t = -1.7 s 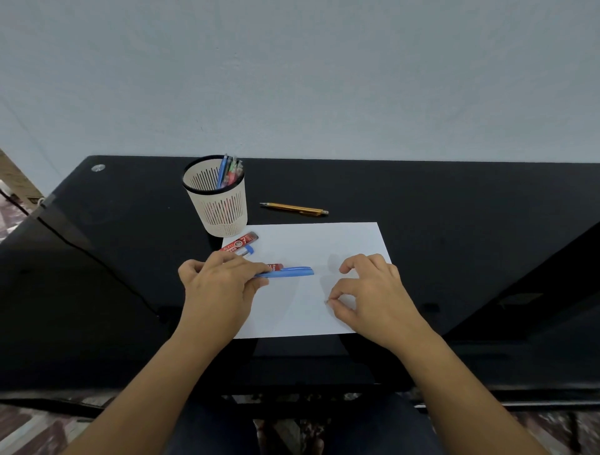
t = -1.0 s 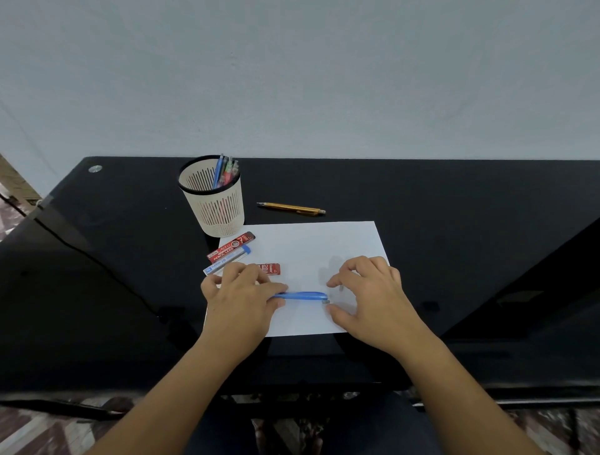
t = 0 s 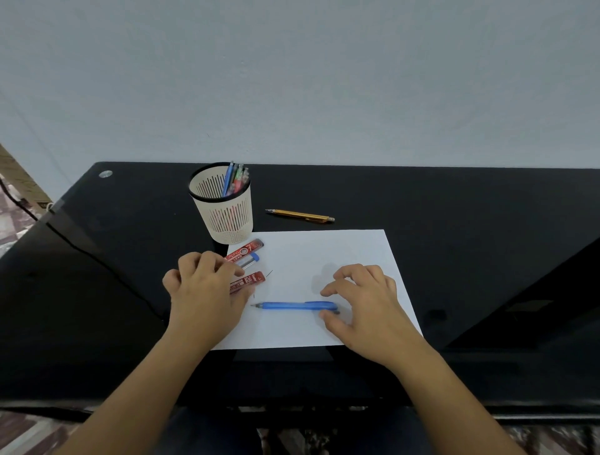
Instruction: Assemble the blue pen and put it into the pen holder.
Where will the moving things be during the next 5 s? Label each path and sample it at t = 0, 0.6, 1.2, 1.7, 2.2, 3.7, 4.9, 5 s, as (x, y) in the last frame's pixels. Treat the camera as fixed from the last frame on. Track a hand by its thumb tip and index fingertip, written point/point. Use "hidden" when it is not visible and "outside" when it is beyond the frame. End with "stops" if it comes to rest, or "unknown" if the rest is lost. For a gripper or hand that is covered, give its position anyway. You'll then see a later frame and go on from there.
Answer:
clear lead case with blue cap: (246, 262) (249, 264) (281, 267) (317, 305) (324, 296) (318, 283) (306, 283) (303, 283)
red lead case: (246, 281) (216, 300) stops
left hand: (250, 288)/(239, 271) (244, 263)/(232, 256) (270, 259)/(266, 255) (310, 287)/(310, 274) (309, 291)/(315, 264) (278, 305)/(302, 254) (296, 276)/(297, 252) (291, 276)/(295, 255)
right hand: (320, 309)/(319, 291) (321, 306)/(319, 290) (323, 293)/(319, 275) (314, 301)/(313, 278) (322, 290)/(316, 267) (319, 288)/(321, 279) (329, 282)/(323, 277) (332, 280)/(325, 277)

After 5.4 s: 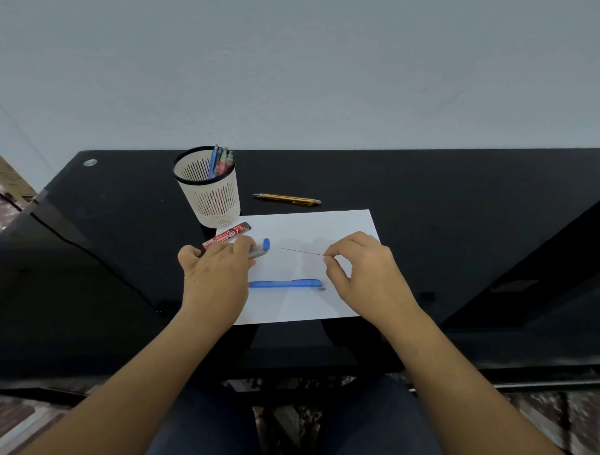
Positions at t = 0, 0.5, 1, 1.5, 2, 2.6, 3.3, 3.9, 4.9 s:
blue mechanical pencil: (284, 283) (284, 283) (284, 283) (284, 283) (306, 282) (290, 261) (285, 261) (289, 266) (289, 268)
clear lead case with blue cap: (258, 249) (265, 248) (250, 248) (214, 262) (214, 262) hidden hidden hidden hidden
thin pencil lead: (303, 251) (300, 259) (301, 260) (306, 266) (311, 270) (331, 261) (324, 259) (320, 264) (318, 266)
left hand: (239, 255)/(247, 236) (243, 261)/(261, 221) (229, 259)/(245, 228) (291, 258)/(295, 250) (305, 273)/(303, 251) (274, 255)/(276, 248) (271, 256)/(272, 248) (274, 257)/(278, 251) (277, 259)/(280, 250)
right hand: (328, 258)/(325, 255) (323, 263)/(320, 262) (322, 261)/(319, 262) (321, 265)/(316, 260) (329, 265)/(327, 264) (342, 261)/(341, 262) (336, 256)/(333, 255) (331, 261)/(327, 259) (331, 263)/(328, 265)

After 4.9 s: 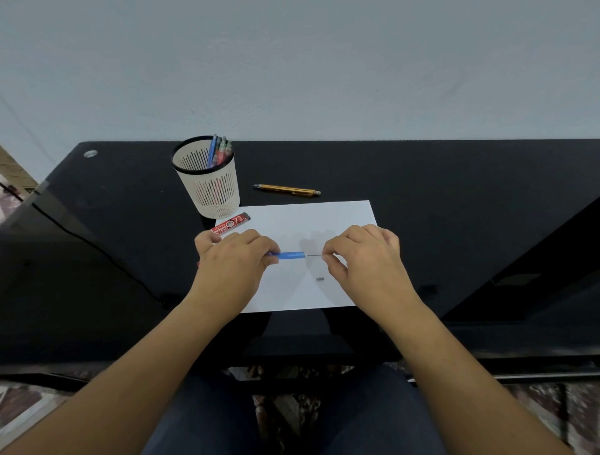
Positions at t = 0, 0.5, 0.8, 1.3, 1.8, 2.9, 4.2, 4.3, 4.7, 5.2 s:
blue mechanical pencil: (285, 255) (286, 254) (271, 232) (267, 232) (270, 237) (252, 233) (278, 239) (280, 241) (289, 246) (287, 249)
thin pencil lead: (317, 255) (322, 251) (292, 213) (285, 212) (299, 226) hidden hidden hidden hidden hidden
small grey eraser plug: (320, 279) (320, 279) (320, 279) hidden hidden hidden (324, 238) (321, 238) (313, 245) (314, 247)
left hand: (275, 248)/(278, 240) (278, 247)/(281, 237) (263, 236)/(264, 227) (260, 236)/(260, 229) (258, 239)/(262, 227) (262, 236)/(252, 224) (265, 248)/(268, 232) (263, 250)/(269, 235) (269, 253)/(275, 237) (268, 257)/(275, 241)
right hand: (330, 252)/(327, 255) (318, 256)/(322, 218) (335, 262)/(333, 238) (323, 267)/(317, 268) (331, 239)/(325, 242) (333, 247)/(329, 250) (329, 237)/(321, 231) (328, 237)/(320, 232) (320, 239)/(315, 238) (320, 239)/(315, 239)

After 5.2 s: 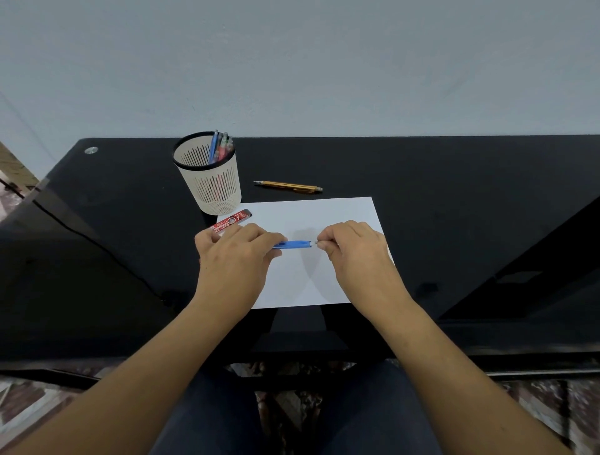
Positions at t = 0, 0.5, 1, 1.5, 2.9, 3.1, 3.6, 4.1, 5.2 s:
blue mechanical pencil: (290, 245) (289, 249) (291, 254) (283, 251) (289, 261) (290, 262) (288, 249) (295, 246) (318, 207)
small clear pencil cap: hidden hidden hidden hidden hidden hidden (313, 243) (321, 242) (325, 161)
left hand: (270, 253)/(277, 238) (279, 245)/(283, 229) (281, 247)/(285, 234) (272, 246)/(275, 234) (276, 253)/(282, 240) (276, 256)/(284, 243) (277, 246)/(278, 235) (284, 242)/(287, 227) (271, 265)/(268, 249)
right hand: (322, 235)/(317, 235) (322, 238)/(317, 240) (317, 257)/(317, 224) (350, 259)/(338, 261) (315, 259)/(310, 250) (308, 258)/(307, 250) (321, 245)/(320, 237) (321, 242)/(325, 234) (312, 169)/(321, 150)

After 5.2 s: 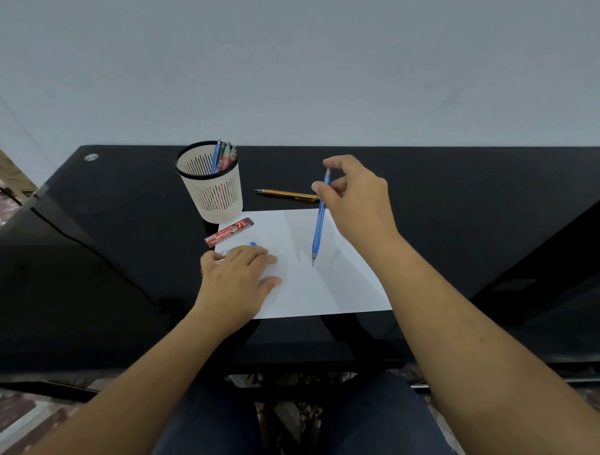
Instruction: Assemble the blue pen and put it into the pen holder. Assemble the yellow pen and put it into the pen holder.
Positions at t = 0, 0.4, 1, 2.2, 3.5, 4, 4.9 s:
blue mechanical pencil: (321, 217) (322, 222) (322, 218) (311, 181) (219, 160) stops
yellow mechanical pencil: (289, 195) (289, 195) (289, 195) (289, 195) (289, 195) (287, 200) (304, 266)
left hand: (273, 274)/(270, 258) (272, 272)/(271, 256) (272, 273)/(271, 255) (208, 215)/(201, 190) (262, 191)/(262, 183) (264, 213)/(264, 198) (291, 274)/(294, 264)
right hand: (316, 179)/(324, 161) (321, 180)/(323, 163) (321, 178)/(324, 157) (328, 184)/(333, 169) (309, 186)/(309, 176) (310, 196)/(308, 196) (328, 262)/(321, 256)

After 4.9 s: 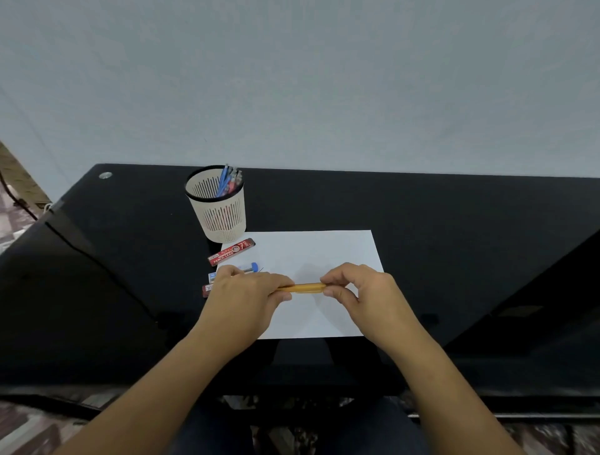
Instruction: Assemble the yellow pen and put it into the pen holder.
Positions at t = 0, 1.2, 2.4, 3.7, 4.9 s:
yellow mechanical pencil: (302, 288) (294, 284) (295, 304) (282, 307) (282, 307)
red lead case: (208, 290) (208, 290) (208, 290) (253, 268) (293, 281)
small silver pencil cap: hidden (321, 281) hidden hidden (327, 313)
left hand: (289, 296)/(293, 286) (285, 284)/(287, 273) (287, 308)/(289, 303) (236, 279)/(240, 265) (282, 289)/(282, 273)
right hand: (325, 285)/(319, 280) (325, 286)/(323, 281) (315, 311)/(313, 300) (307, 293)/(301, 283) (308, 285)/(304, 266)

